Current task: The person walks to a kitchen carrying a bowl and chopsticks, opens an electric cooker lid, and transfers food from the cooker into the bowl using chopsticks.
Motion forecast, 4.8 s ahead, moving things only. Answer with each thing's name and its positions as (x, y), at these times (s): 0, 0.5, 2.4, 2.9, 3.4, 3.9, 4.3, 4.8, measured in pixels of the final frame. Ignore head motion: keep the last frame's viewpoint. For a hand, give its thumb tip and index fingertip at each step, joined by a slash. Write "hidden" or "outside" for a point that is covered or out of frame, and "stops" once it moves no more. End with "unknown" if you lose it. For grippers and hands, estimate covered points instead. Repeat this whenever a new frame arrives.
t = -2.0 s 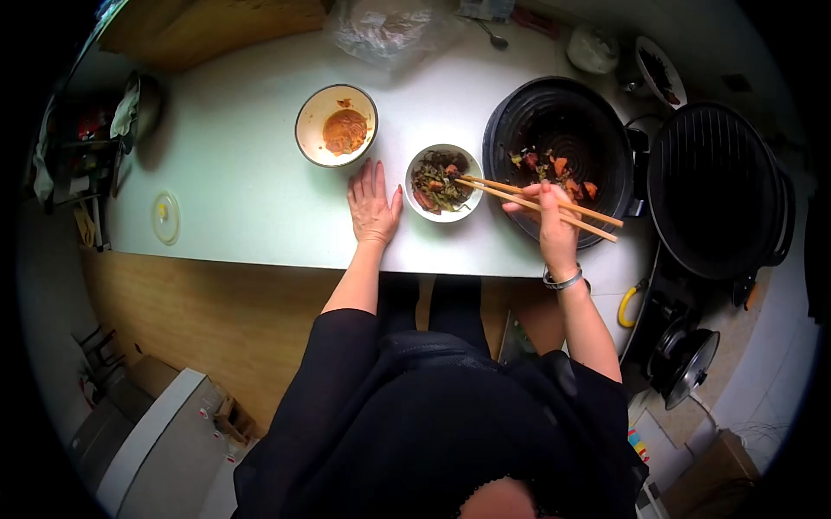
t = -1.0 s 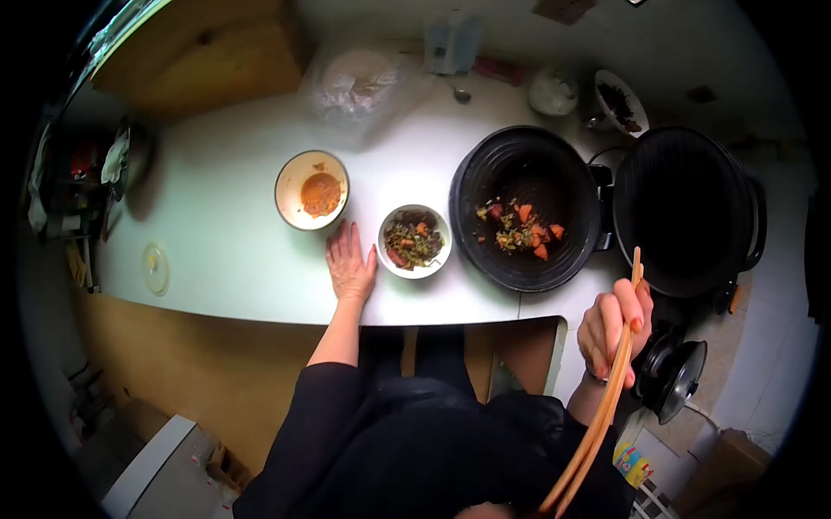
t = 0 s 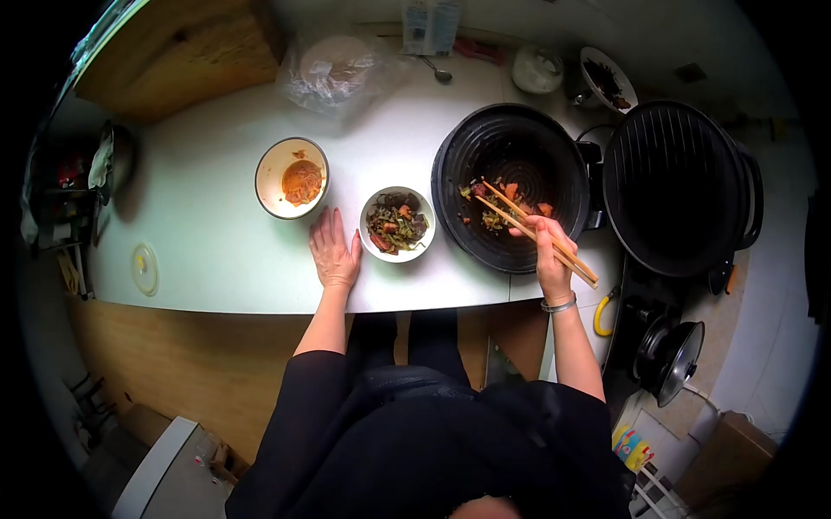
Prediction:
pair of wooden chopsticks: (538, 234) (541, 254) (572, 263) (566, 253) (486, 271) (579, 285) (583, 273) (540, 250)
right hand: (541, 225)/(529, 222) (559, 252)/(540, 245) (583, 252)/(566, 250) (587, 247)/(566, 244) (498, 264)/(482, 260) (587, 276)/(575, 272) (594, 267)/(581, 262) (553, 245)/(538, 237)

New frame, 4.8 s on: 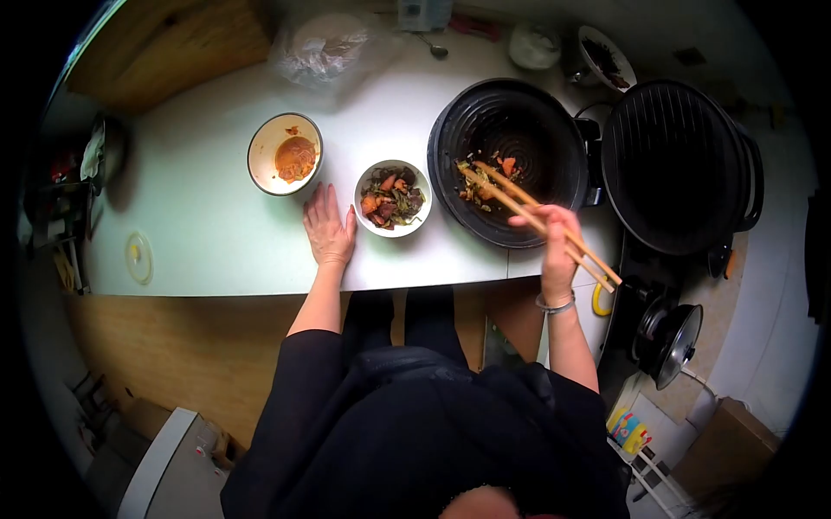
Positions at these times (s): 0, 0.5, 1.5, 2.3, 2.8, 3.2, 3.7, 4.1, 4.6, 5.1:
pair of wooden chopsticks: (540, 222) (565, 223) (557, 231) (553, 240) (498, 241) (528, 209) (539, 184) (528, 164) (557, 195) (592, 215)
orange vegetable chunk: (508, 166) (502, 164) (407, 199) stops
right hand: (554, 217)/(538, 209) (578, 216)/(563, 210) (571, 223)/(552, 222) (562, 229)/(547, 228) (502, 237)/(487, 231) (533, 197)/(517, 190) (540, 171)/(527, 161) (527, 147)/(513, 146) (559, 184)/(547, 176) (590, 208)/(588, 196)

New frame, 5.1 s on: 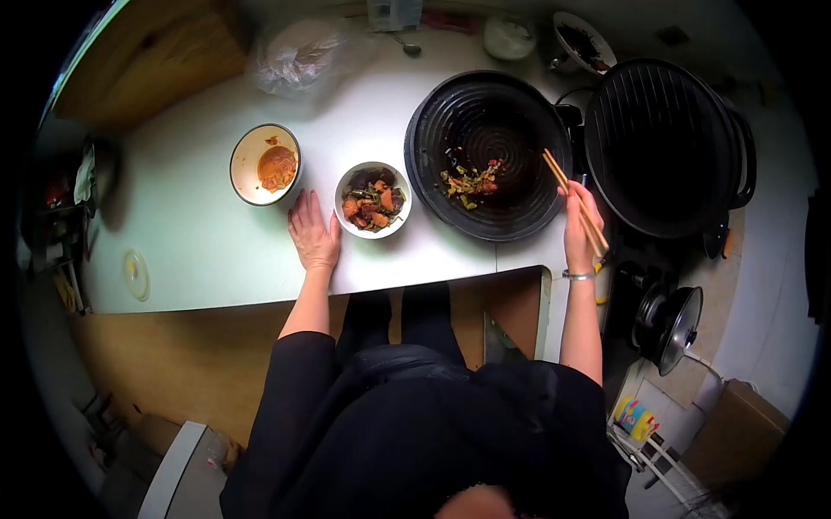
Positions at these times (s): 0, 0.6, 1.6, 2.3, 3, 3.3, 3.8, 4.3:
pair of wooden chopsticks: (575, 202) (551, 226) (549, 214) (541, 215) (571, 238) (524, 258) (512, 270) (523, 255)
right hand: (572, 195)/(570, 183) (545, 221)/(546, 208) (546, 210)/(545, 198) (536, 214)/(534, 201) (567, 233)/(565, 220) (527, 257)/(529, 241) (514, 265)/(512, 251) (531, 251)/(521, 239)

